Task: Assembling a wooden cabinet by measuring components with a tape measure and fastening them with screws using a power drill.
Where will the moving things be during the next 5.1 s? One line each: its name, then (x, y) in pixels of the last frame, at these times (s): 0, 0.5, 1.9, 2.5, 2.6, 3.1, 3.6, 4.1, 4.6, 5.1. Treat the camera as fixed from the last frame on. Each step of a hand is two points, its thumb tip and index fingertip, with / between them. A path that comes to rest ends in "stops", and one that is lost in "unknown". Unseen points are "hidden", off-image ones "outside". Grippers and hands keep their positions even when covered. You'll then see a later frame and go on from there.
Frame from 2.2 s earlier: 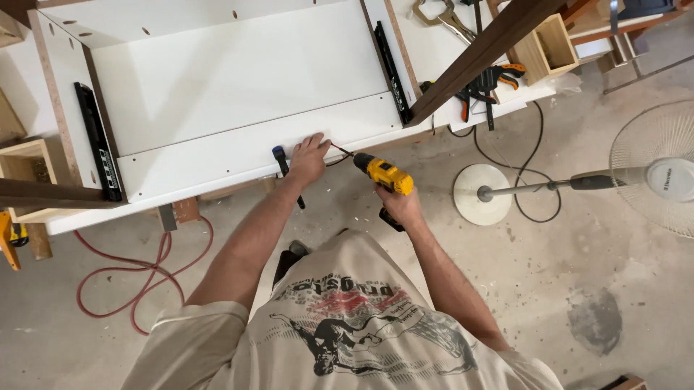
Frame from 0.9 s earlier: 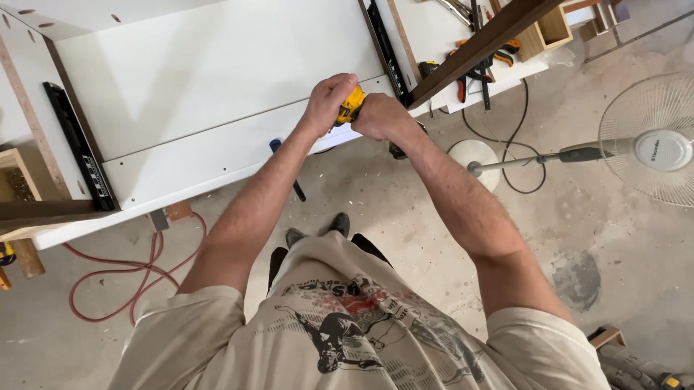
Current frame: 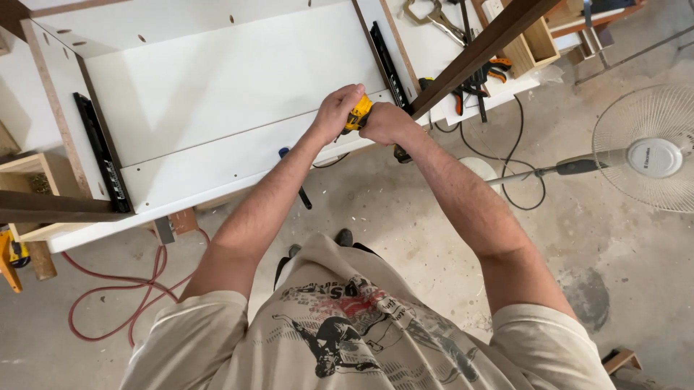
yellow and black cordless drill: (359, 113) (367, 132) hidden (462, 19) stops
black bar clamp with blue pads: (297, 186) (297, 186) (305, 165) (290, 161) (289, 162) (287, 169) (286, 167) (327, 193) (495, 177) (540, 19)
left hand: (361, 86)/(364, 92) (275, 150)/(272, 149) (286, 176)/(271, 176) (288, 162)/(271, 162) (292, 160)/(276, 160) (296, 160)/(280, 162) (296, 157)/(280, 160) (337, 189)/(318, 186) (523, 151)/(490, 153) (461, 162)/(444, 165)
right hand: (362, 131)/(375, 137) (367, 153)/(380, 145) (438, 29)/(444, 21) (422, 145)/(421, 148) (367, 180)/(366, 179) (283, 188)/(288, 189) (289, 197)/(291, 192) (319, 208)/(321, 197) (454, 206)/(453, 206) (523, 88)/(525, 87)

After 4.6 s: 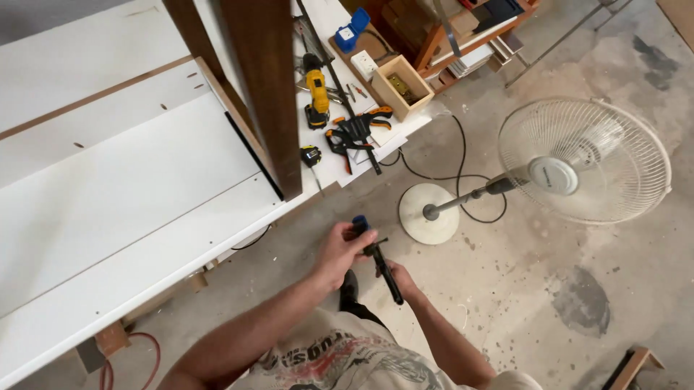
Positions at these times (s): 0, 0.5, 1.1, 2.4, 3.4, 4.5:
black bar clamp with blue pads: (374, 251) (377, 80) (336, 76) (334, 133) stops
white cabinet with dark wooden legs: (108, 200) (108, 200) (108, 200) (108, 200) (80, 211) (76, 189)
left hand: (378, 230)/(361, 228) (338, 242)/(330, 243) (294, 287)/(293, 292) outside outside (39, 308)/(68, 293)
right hand: (377, 268)/(378, 266) (406, 135)/(410, 133) (365, 113)/(370, 107) (293, 171)/(303, 150) (261, 119)/(277, 111) (193, 11)/(230, 20)

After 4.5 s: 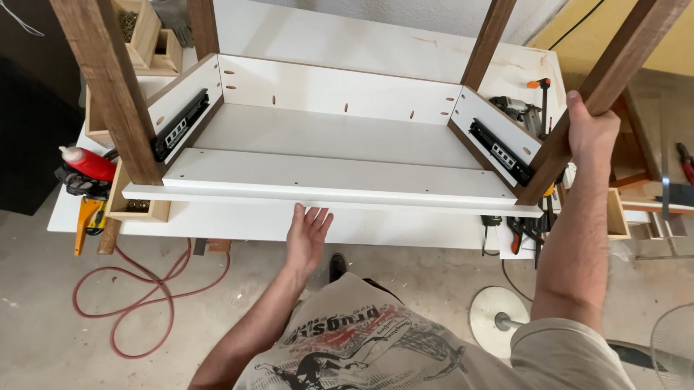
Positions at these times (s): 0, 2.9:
white cabinet with dark wooden legs: (331, 135) (216, 175)
left hand: (299, 208)/(307, 208) (103, 372)/(55, 335)
right hand: (573, 95)/(577, 109) outside

